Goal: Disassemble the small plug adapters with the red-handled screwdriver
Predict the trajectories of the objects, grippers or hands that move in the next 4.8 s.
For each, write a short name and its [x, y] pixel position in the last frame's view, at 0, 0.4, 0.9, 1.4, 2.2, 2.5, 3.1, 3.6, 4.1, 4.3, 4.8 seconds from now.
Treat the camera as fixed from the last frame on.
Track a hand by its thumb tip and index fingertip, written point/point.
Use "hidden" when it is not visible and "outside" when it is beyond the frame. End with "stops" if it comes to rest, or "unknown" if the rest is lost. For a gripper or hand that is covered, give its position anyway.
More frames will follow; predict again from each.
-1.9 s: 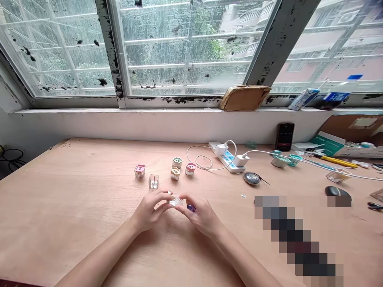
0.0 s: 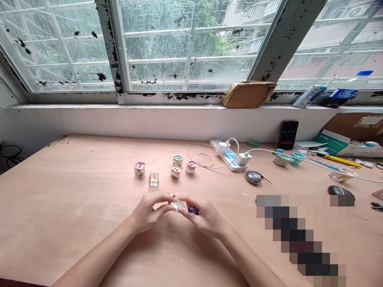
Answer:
clear plug adapter body: [177, 205] [178, 205] [172, 196] [172, 195] [155, 182] [156, 184] [154, 184] stops
red-handled screwdriver: [192, 210] [191, 208] [202, 208] [197, 214] [208, 198] [205, 199] [188, 194] [186, 195] [179, 197] stops
left hand: [173, 207]/[176, 203] [174, 209]/[177, 206] [170, 201]/[170, 194] [171, 202]/[167, 190] [156, 188]/[152, 187] [157, 188]/[156, 185] [156, 187]/[157, 183] [150, 183]/[155, 179] [153, 185]/[153, 182] stops
right hand: [178, 207]/[172, 200] [176, 205]/[173, 206] [185, 203]/[182, 191] [181, 206]/[175, 192] [201, 187]/[195, 196] [199, 189]/[195, 199] [183, 193]/[183, 192] [181, 193]/[182, 192] [175, 198]/[175, 195] [173, 199]/[173, 196] [177, 196]/[176, 194]

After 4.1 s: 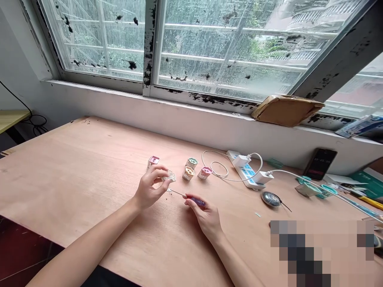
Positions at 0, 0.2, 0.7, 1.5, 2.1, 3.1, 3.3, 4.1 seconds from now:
clear plug adapter body: [169, 177] [170, 177] [169, 177] [181, 198] [180, 197] [176, 191] [177, 195] [186, 215]
red-handled screwdriver: [191, 199] [191, 198] [193, 198] [208, 197] [209, 195] [212, 195] [213, 195] [211, 201]
left hand: [170, 180]/[170, 177] [170, 180]/[169, 178] [169, 181]/[169, 176] [180, 202]/[185, 193] [178, 203]/[182, 190] [174, 196]/[179, 183] [176, 198]/[182, 186] [186, 211]/[186, 210]
right hand: [187, 198]/[185, 195] [185, 199]/[184, 196] [190, 197]/[188, 195] [214, 188]/[207, 196] [215, 189]/[208, 195] [213, 196]/[212, 193] [217, 193]/[212, 191] [215, 194]/[208, 198]

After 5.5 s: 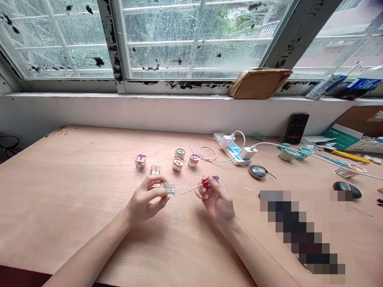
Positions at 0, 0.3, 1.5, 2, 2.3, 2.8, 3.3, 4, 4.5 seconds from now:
clear plug adapter body: [168, 190] [162, 183] [158, 179] [158, 179] [156, 177] [165, 185] [170, 193] stops
red-handled screwdriver: [205, 183] [202, 183] [181, 191] [181, 191] [184, 189] [201, 183] [199, 186] stops
left hand: [165, 194]/[167, 197] [161, 189]/[161, 191] [157, 183]/[158, 186] [158, 185]/[158, 182] [156, 182]/[154, 171] [164, 192]/[166, 179] [168, 199]/[172, 185] [168, 199]/[172, 186] [168, 200]/[172, 188]
right hand: [209, 176]/[204, 180] [207, 176]/[201, 179] [180, 190]/[179, 189] [180, 189]/[178, 189] [183, 186]/[182, 188] [204, 178]/[200, 183] [201, 180]/[199, 184] stops

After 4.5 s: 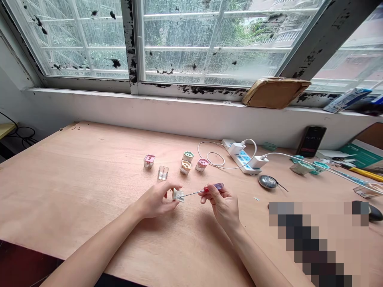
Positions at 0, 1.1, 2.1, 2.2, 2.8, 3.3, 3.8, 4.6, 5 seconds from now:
red-handled screwdriver: [206, 190] [209, 189] [210, 189] [210, 189] [210, 191] [206, 193] [206, 193] [200, 200] [201, 200]
left hand: [175, 201]/[181, 190] [174, 197]/[179, 202] [176, 196]/[179, 198] [175, 195]/[178, 198] [176, 198]/[180, 190] [174, 199]/[179, 190] [174, 200]/[178, 190] [172, 203]/[177, 196] [171, 202]/[177, 196]
right hand: [209, 184]/[206, 190] [211, 183]/[207, 188] [214, 184]/[209, 189] [214, 184]/[208, 189] [212, 185]/[209, 190] [208, 186]/[206, 192] [207, 187]/[206, 193] [197, 197]/[202, 203] [197, 196]/[206, 204]

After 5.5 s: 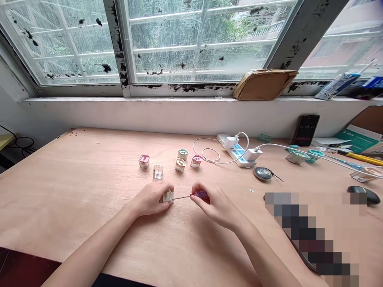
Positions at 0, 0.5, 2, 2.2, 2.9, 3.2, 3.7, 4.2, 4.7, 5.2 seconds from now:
clear plug adapter body: [168, 196] [168, 195] [167, 197] [167, 198] [156, 178] [155, 176] [156, 176] [157, 177] [159, 188] [159, 191]
red-handled screwdriver: [194, 195] [194, 194] [193, 193] [195, 192] [187, 187] [183, 187] [188, 187] [186, 191] [182, 196] [181, 199]
left hand: [167, 201]/[171, 194] [167, 201]/[171, 194] [168, 201]/[171, 203] [168, 201]/[171, 203] [158, 180]/[159, 179] [157, 178]/[156, 177] [157, 178]/[156, 177] [157, 179]/[157, 177] [162, 189]/[161, 188] [162, 192]/[160, 191]
right hand: [190, 194]/[195, 198] [190, 193]/[197, 199] [187, 186]/[194, 197] [190, 184]/[196, 195] [185, 184]/[185, 186] [181, 186]/[181, 187] [185, 184]/[186, 189] [182, 188]/[184, 193] [179, 192]/[181, 198] [178, 196]/[178, 201]

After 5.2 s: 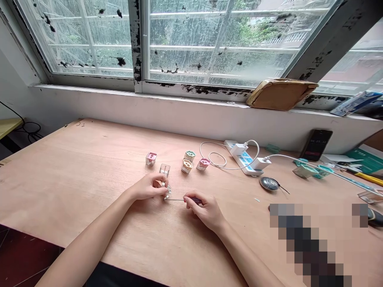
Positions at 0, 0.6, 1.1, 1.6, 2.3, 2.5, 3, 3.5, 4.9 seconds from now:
clear plug adapter body: [166, 190] [167, 192] [168, 193] [166, 192] [168, 194] [169, 187] [166, 178] [174, 188] [172, 189]
red-handled screwdriver: [187, 200] [187, 201] [190, 199] [191, 199] [190, 195] [190, 196] [200, 192] [205, 189] [206, 190]
left hand: [169, 191]/[166, 189] [171, 195]/[167, 193] [172, 196]/[167, 193] [170, 195]/[165, 191] [171, 199]/[168, 196] [172, 190]/[168, 187] [169, 182]/[167, 173] [175, 195]/[176, 185] [172, 192]/[172, 189]
right hand: [185, 197]/[184, 202] [184, 198]/[183, 202] [187, 196]/[187, 202] [189, 195]/[189, 202] [187, 192]/[188, 196] [187, 191]/[189, 196] [199, 185]/[199, 191] [204, 184]/[203, 189] [206, 183]/[205, 189]

